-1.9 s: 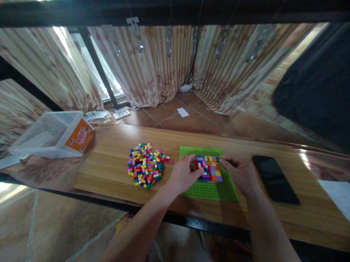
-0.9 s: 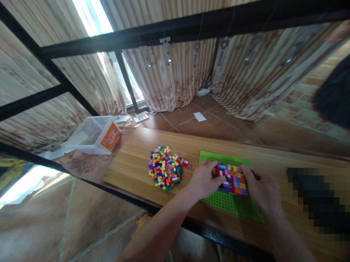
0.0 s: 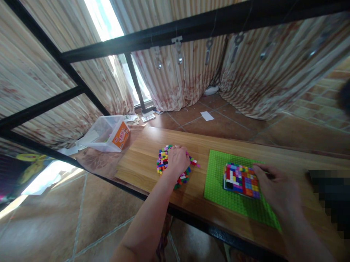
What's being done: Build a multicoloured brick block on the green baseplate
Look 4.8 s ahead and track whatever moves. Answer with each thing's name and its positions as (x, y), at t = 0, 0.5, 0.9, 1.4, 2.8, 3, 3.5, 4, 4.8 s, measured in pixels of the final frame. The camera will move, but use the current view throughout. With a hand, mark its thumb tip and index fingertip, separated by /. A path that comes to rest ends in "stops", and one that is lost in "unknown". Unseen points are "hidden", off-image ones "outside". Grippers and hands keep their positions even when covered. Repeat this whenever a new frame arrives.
small yellow brick: hidden hidden (226, 162) (236, 164) hidden hidden hidden (229, 167) (229, 167)
small pink brick: hidden (194, 152) (224, 159) (231, 163) (221, 163) (221, 163) (223, 164) (221, 162) (231, 165)
left hand: (186, 154)/(186, 155) (196, 154)/(197, 154) (225, 163)/(221, 158) (238, 170)/(233, 168) (226, 166)/(224, 167) (225, 167)/(225, 168) (225, 168)/(225, 171) (225, 165)/(226, 167) (237, 167)/(235, 171)
right hand: (255, 167)/(251, 168) (264, 165)/(259, 163) (234, 168)/(231, 165) (237, 167)/(233, 167) (231, 165)/(230, 167) (230, 165)/(229, 168) (230, 167)/(227, 169) (238, 167)/(232, 165) (235, 169)/(233, 167)

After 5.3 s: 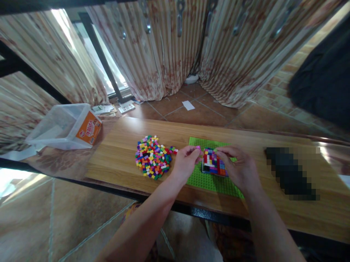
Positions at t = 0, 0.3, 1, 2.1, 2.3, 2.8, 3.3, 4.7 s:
small pink brick: (198, 148) (200, 149) (201, 151) (206, 156) (208, 157) (218, 154) (215, 154) hidden
left hand: (204, 148)/(202, 153) (203, 151)/(203, 153) (203, 152)/(204, 155) (207, 151)/(206, 164) (209, 152)/(206, 164) (199, 152)/(203, 152) (203, 158)/(207, 156) (172, 151)/(177, 151)
right hand: (218, 152)/(215, 152) (213, 154)/(211, 155) (211, 152)/(209, 155) (211, 158)/(204, 154) (209, 160)/(204, 157) (220, 154)/(220, 155) (216, 153)/(218, 153) (223, 149)/(223, 148)

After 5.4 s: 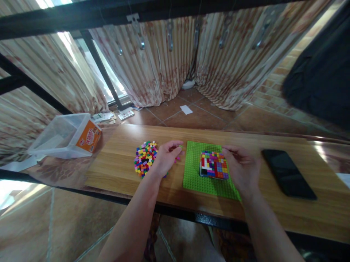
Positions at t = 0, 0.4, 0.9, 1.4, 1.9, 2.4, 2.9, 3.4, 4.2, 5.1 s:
small blue brick: hidden (197, 154) (206, 155) (207, 156) (217, 156) (217, 157) (216, 158) hidden hidden hidden
left hand: (183, 149)/(184, 144) (198, 151)/(196, 149) (207, 157)/(206, 152) (209, 158)/(206, 156) (200, 157)/(199, 153) (201, 159)/(202, 156) (200, 160)/(202, 157) (200, 159)/(202, 157) (201, 160)/(203, 157) (212, 159)/(209, 158)
right hand: (223, 150)/(221, 149) (204, 157)/(203, 154) (209, 156)/(206, 157) (209, 157)/(206, 160) (219, 157)/(216, 156) (221, 158)/(216, 158) (219, 157)/(215, 158) (224, 154)/(222, 154) (216, 154)/(214, 153) (211, 158)/(209, 159)

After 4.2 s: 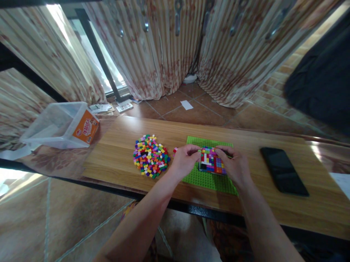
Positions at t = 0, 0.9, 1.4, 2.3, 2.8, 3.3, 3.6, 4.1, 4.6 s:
small lime green brick: hidden hidden hidden hidden hidden (211, 152) (213, 153) (225, 156) (224, 156)
left hand: (201, 155)/(203, 152) (213, 154)/(210, 154) (203, 151)/(202, 150) (202, 152)/(202, 150) (204, 153)/(205, 152) (212, 155)/(212, 152) (214, 156)/(214, 153) (204, 152)/(206, 151) (203, 154)/(206, 152)
right hand: (216, 150)/(214, 149) (212, 153)/(209, 154) (229, 151)/(225, 153) (218, 151)/(220, 149) (222, 151)/(222, 148) (212, 155)/(210, 153) (216, 154)/(214, 153) (225, 157)/(225, 157) (223, 156)/(226, 151)

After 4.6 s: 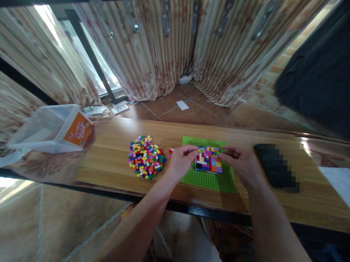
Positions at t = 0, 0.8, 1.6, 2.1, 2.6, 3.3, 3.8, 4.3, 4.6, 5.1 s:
small magenta brick: hidden hidden hidden (202, 158) (210, 148) (198, 154) (199, 154) (198, 153) (198, 153) hidden
small pale pink brick: hidden hidden (184, 147) (191, 150) (198, 153) hidden hidden hidden hidden (199, 149)
left hand: (198, 153)/(200, 151) (171, 150)/(172, 144) (186, 149)/(187, 149) (206, 155)/(205, 154) (201, 153)/(203, 151) (194, 156)/(200, 156) (194, 157)/(202, 156) (195, 158)/(203, 160) (194, 156)/(202, 157) (200, 150)/(197, 148)
right hand: (217, 155)/(221, 149) (219, 154)/(219, 149) (224, 146)/(223, 143) (204, 154)/(200, 152) (213, 150)/(208, 148) (201, 152)/(198, 153) (200, 151)/(199, 153) (200, 151)/(197, 153) (200, 152)/(199, 152) (209, 148)/(205, 148)

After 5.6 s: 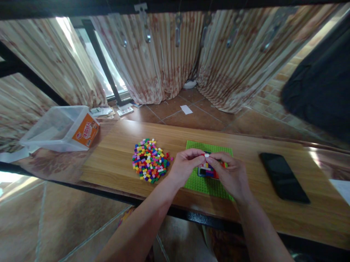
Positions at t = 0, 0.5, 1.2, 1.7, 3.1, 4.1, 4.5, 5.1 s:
small white brick: hidden (197, 151) (198, 154) (199, 155) (213, 157) (206, 160) (207, 159) hidden
left hand: (209, 158)/(206, 157) (200, 153)/(197, 152) (200, 155)/(197, 155) (200, 157)/(199, 156) (202, 156)/(200, 155) (201, 157)/(199, 156) (202, 158)/(201, 156) (199, 157)/(201, 155)
right hand: (207, 158)/(205, 160) (216, 158)/(212, 158) (205, 158)/(206, 160) (206, 158)/(205, 161) (215, 158)/(212, 159) (208, 158)/(208, 161) (209, 158)/(208, 159) (219, 158)/(218, 158)

